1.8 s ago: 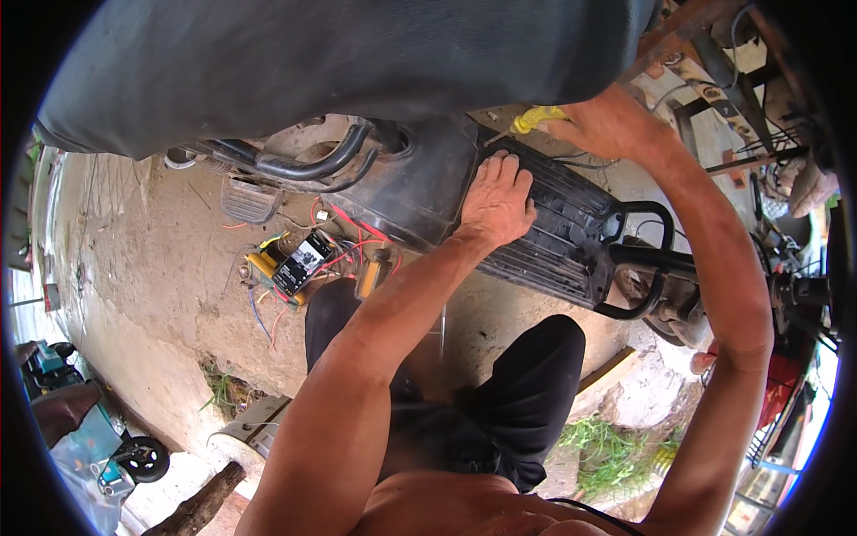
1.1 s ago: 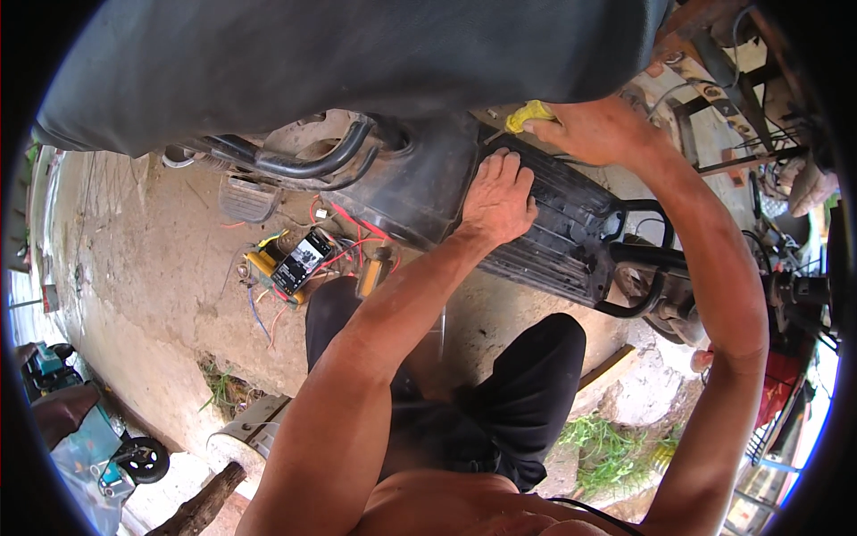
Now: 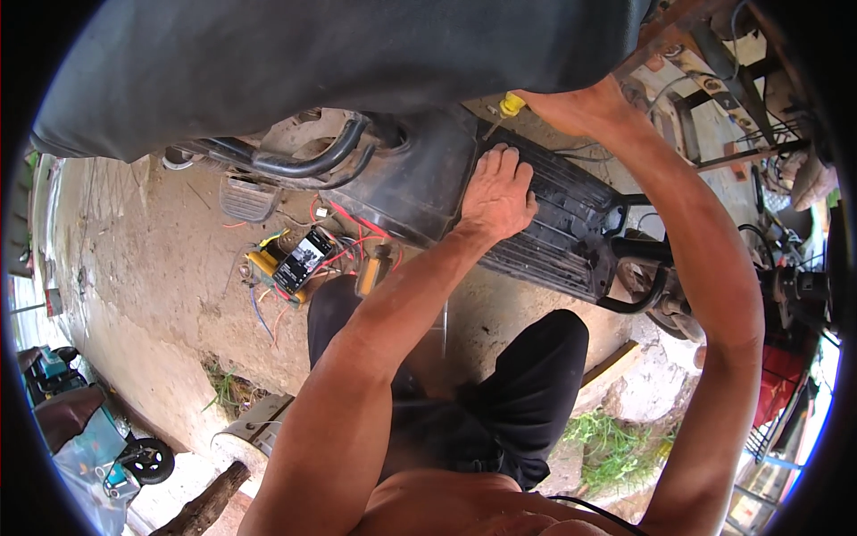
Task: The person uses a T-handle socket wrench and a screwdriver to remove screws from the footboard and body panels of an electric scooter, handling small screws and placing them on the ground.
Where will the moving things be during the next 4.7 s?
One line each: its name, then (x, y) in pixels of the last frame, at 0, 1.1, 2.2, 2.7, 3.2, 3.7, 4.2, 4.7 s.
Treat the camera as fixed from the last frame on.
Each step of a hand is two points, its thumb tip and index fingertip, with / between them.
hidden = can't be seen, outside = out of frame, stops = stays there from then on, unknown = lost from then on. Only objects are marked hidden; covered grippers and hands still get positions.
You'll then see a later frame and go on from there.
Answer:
right hand: (510, 79)/(532, 71) (512, 102)/(528, 77) (489, 99)/(501, 76) (489, 98)/(500, 71) (499, 95)/(515, 75) (520, 97)/(532, 71) (520, 89)/(528, 72) (501, 104)/(518, 79)

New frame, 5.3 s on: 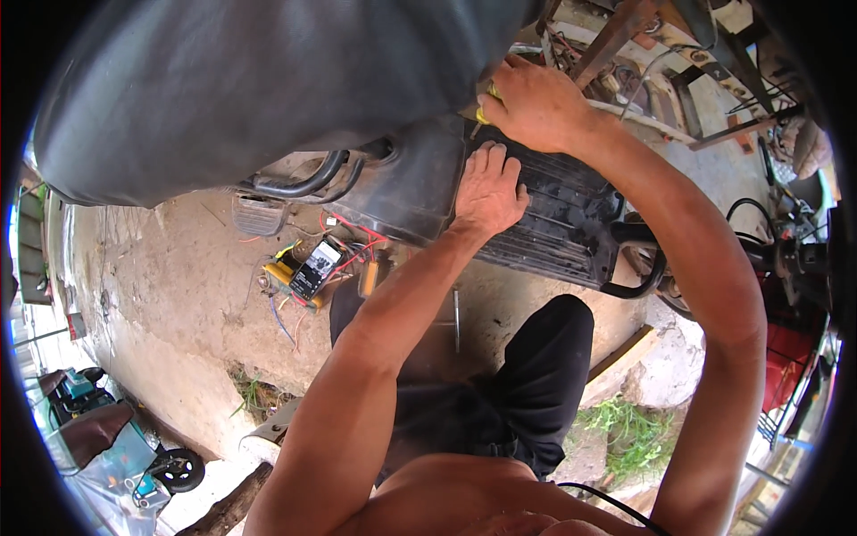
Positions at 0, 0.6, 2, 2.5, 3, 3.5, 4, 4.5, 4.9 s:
yellow-handled screwdriver: (483, 114) (502, 114) (501, 112) (518, 105) (522, 103) (516, 109) (498, 113) stops
right hand: (473, 92)/(491, 72) (522, 111)/(520, 91) (512, 84)/(517, 68) (526, 89)/(538, 81) (534, 90)/(542, 81) (518, 103)/(534, 96) (506, 105)/(517, 103) (523, 100)/(516, 101) (523, 102)/(514, 101)

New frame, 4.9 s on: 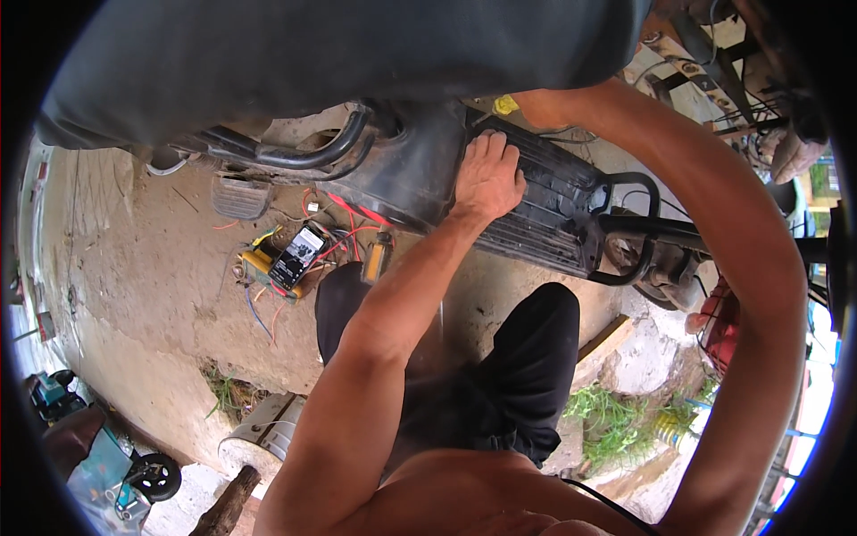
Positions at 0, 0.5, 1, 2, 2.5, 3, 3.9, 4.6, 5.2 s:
yellow-handled screwdriver: (503, 106) (493, 102) (494, 103) (545, 177) (540, 175) stops
metal T-handle socket wrench: (442, 319) (442, 319) (442, 319) (442, 319) (442, 319) (425, 315) (439, 347) (525, 139) (511, 103)
right hand: (528, 95)/(519, 93) (500, 90)/(502, 87) (504, 86)/(505, 83) (550, 200)/(559, 192) (545, 199)/(556, 188) (542, 197)/(553, 186) stops

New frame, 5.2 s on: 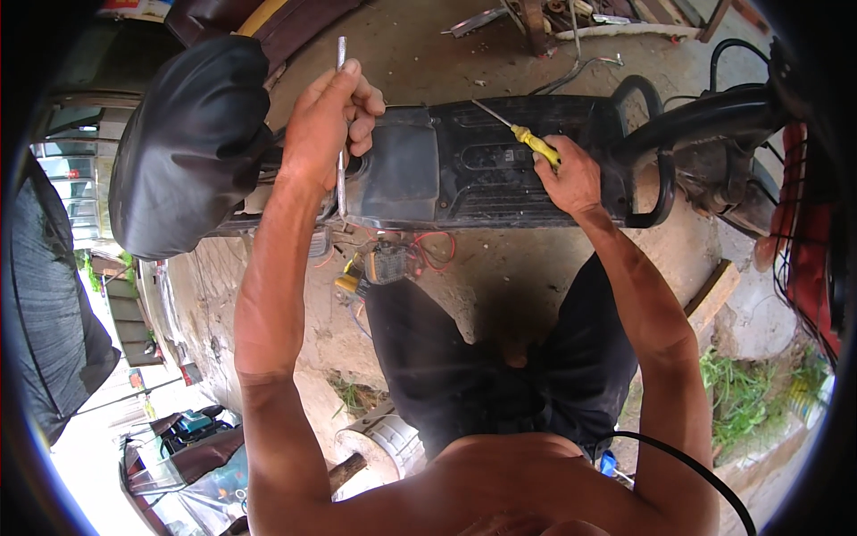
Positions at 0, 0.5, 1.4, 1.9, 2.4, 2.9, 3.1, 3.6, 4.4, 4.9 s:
metal T-handle socket wrench: (341, 127) (338, 64) (367, 56) (372, 55) (362, 54) (356, 66) (357, 60) (341, 71) (358, 54) (370, 38)
left hand: (351, 63)/(360, 93) (309, 19)/(324, 26) (376, 14)/(353, 17) (395, 16)/(378, 17) (392, 35)/(372, 38) (404, 46)/(376, 54) (402, 30)/(375, 36) (347, 61)/(361, 54) (325, 5)/(350, 19) (397, 6)/(403, 15)

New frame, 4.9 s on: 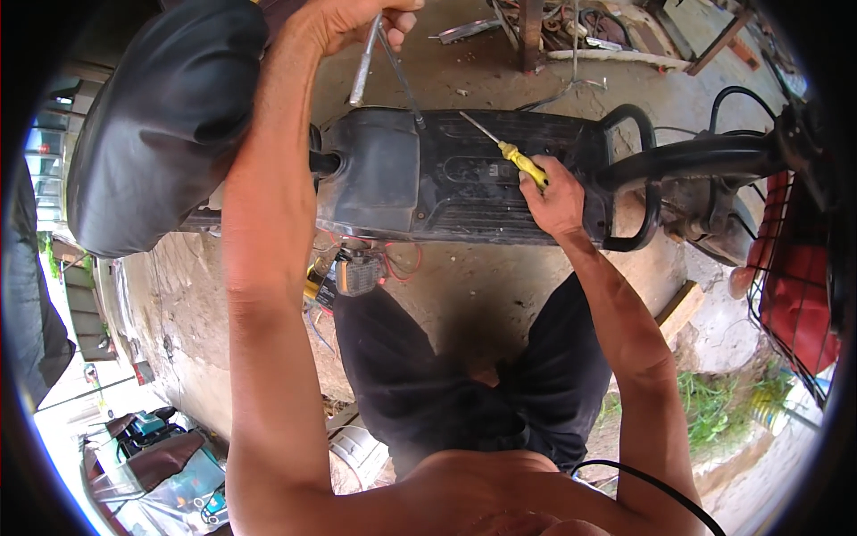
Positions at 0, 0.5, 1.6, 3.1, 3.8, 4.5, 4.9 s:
metal T-handle socket wrench: (379, 29) (379, 38) (380, 61) (380, 42) (379, 46) (354, 48) (354, 47)
left hand: (412, 2)/(415, 12) (428, 11)/(435, 1) (434, 56)/(419, 48) (430, 22)/(445, 13) (445, 42)/(420, 45) (374, 51)/(373, 47) (333, 47)/(369, 47)

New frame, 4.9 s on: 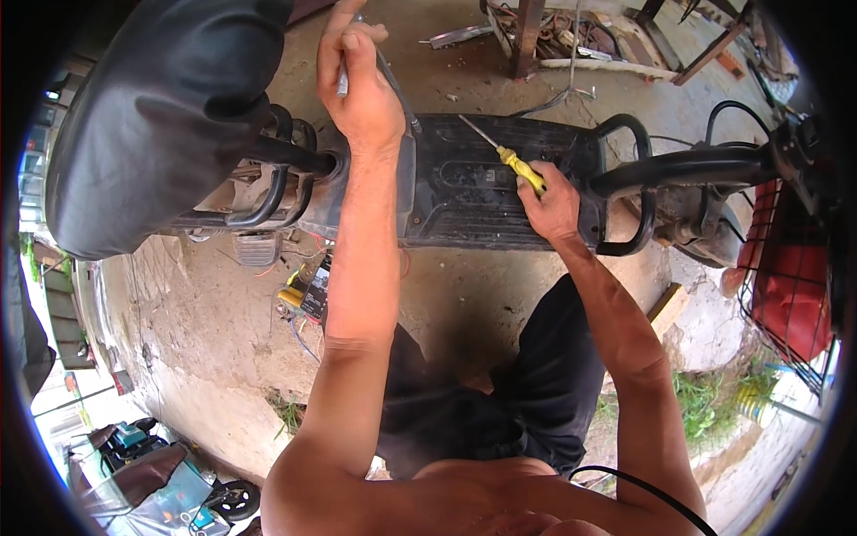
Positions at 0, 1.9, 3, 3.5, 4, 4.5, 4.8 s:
metal T-handle socket wrench: (364, 40) (369, 29) (363, 45) (377, 29) (375, 39) (400, 40) (406, 41)
left hand: (344, 38)/(379, 42) (435, 6)/(425, 7) (414, 12)/(400, 2) (434, 27)/(412, 31) (416, 41)/(389, 42) (445, 38)/(417, 41) (462, 54)/(430, 47)

